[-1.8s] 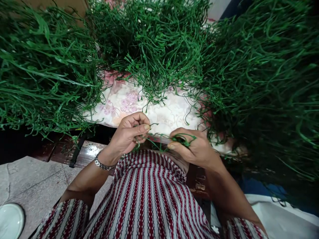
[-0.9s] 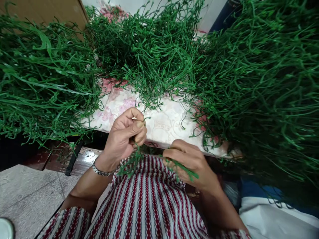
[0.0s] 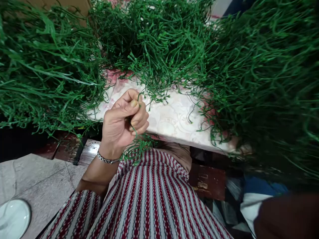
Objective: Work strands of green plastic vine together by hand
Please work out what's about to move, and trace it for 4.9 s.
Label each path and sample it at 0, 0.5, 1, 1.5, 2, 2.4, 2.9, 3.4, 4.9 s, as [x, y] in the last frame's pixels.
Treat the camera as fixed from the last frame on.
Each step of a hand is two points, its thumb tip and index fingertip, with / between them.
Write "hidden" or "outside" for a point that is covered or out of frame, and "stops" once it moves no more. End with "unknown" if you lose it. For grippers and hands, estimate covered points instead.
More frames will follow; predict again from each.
green plastic vine bunch: [139, 146] [134, 153] [152, 132] [153, 122] [159, 122] [156, 127] [155, 128] [157, 130] [151, 129]
left hand: [143, 97]/[138, 104] [98, 81]/[102, 93] [132, 128]/[138, 118] [155, 131]/[158, 135] [163, 128]/[159, 126] [163, 129]/[154, 124] [159, 127]/[150, 125] [162, 128]/[154, 122] [157, 119]/[152, 122]

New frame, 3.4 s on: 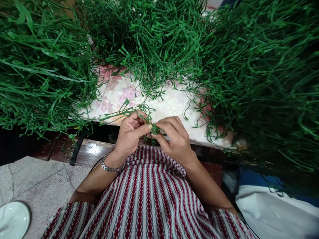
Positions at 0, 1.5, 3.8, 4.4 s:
green plastic vine bunch: [151, 127] [145, 127] [138, 153] [95, 157]
left hand: [156, 125]/[148, 119] [150, 116]/[145, 120] [150, 156]/[143, 155] [133, 159]/[131, 164]
right hand: [155, 133]/[153, 128] [152, 135]/[152, 138] [169, 156]/[171, 167] [187, 154]/[183, 165]

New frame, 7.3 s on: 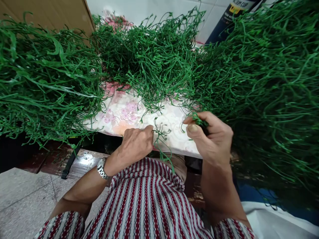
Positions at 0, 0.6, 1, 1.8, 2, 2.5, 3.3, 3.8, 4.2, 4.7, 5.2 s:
green plastic vine bunch: [159, 139] [162, 141] [160, 140] [161, 146] [162, 148] [159, 157] [152, 155] [161, 151] [161, 177] [182, 162] [186, 154]
left hand: [148, 133]/[151, 130] [157, 141]/[158, 145] [155, 139]/[154, 145] [155, 143]/[154, 150] [155, 145]/[154, 152] [156, 155]/[148, 160] [143, 148]/[136, 157] [158, 144]/[154, 152] [159, 168]/[149, 170] [174, 152]/[167, 156] [188, 142]/[179, 148]
right hand: [184, 125]/[183, 123] [156, 150]/[156, 130] [166, 146]/[160, 141] [154, 154]/[155, 138] [156, 151]/[160, 148] [160, 157]/[164, 160] [178, 144]/[177, 148] [161, 150]/[156, 143] [171, 171]/[170, 177] [203, 166]/[198, 170] [185, 153]/[182, 152]

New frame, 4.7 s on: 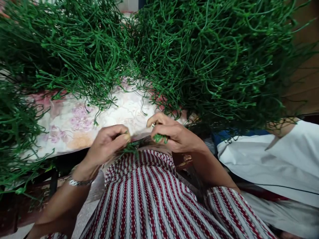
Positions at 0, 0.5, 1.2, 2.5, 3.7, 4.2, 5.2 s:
green plastic vine bunch: [140, 145] [144, 135] [150, 146] [162, 134] [147, 135] [148, 132] [145, 128]
left hand: [129, 139]/[126, 146] [140, 122]/[136, 132] [144, 127]/[142, 134] [101, 115]/[101, 125] [104, 153]/[105, 145] [143, 132]/[145, 126] [143, 116]/[144, 114]
right hand: [157, 139]/[157, 145] [142, 134]/[143, 134] [147, 147]/[147, 151] [154, 135]/[150, 135] [136, 137]/[138, 136] [140, 137]/[142, 115] [147, 118]/[139, 106]

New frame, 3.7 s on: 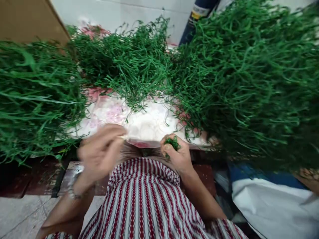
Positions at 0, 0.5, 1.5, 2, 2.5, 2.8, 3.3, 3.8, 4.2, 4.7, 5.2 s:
green plastic vine bunch: [172, 143] [173, 141] [171, 137] [168, 135] [160, 132] [152, 133] [157, 130] [157, 130] [158, 132] [158, 135] [159, 135]
left hand: [137, 146]/[141, 140] [169, 140]/[171, 135] [173, 126]/[172, 125] [171, 127]/[167, 128] [159, 118]/[153, 119] [153, 119]/[149, 114] [164, 125]/[163, 127] [160, 131]/[160, 130] [162, 129]/[162, 129] [157, 133]/[158, 136] [160, 133]/[160, 134]
right hand: [163, 142]/[162, 142] [165, 144]/[170, 125] [176, 129]/[168, 117] [172, 128]/[167, 114] [167, 125]/[163, 113] [166, 125]/[161, 127] [164, 128]/[159, 139] [164, 130]/[159, 132] [163, 131]/[163, 139] [163, 136]/[158, 132] [165, 134]/[165, 138]

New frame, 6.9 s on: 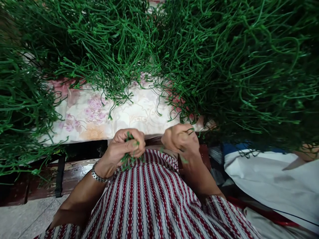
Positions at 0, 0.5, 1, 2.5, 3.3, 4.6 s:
green plastic vine bunch: [132, 147] [135, 113] [150, 115] hidden hidden hidden
green plastic vine sprig: hidden hidden hidden hidden [125, 114] [159, 125]
left hand: [141, 140]/[141, 146] [130, 108]/[136, 99] [137, 120]/[142, 96] [81, 37]/[73, 12] [135, 145]/[140, 140] [129, 116]/[132, 116]
right hand: [173, 133]/[172, 144] [129, 120]/[130, 101] [148, 120]/[143, 103] unknown

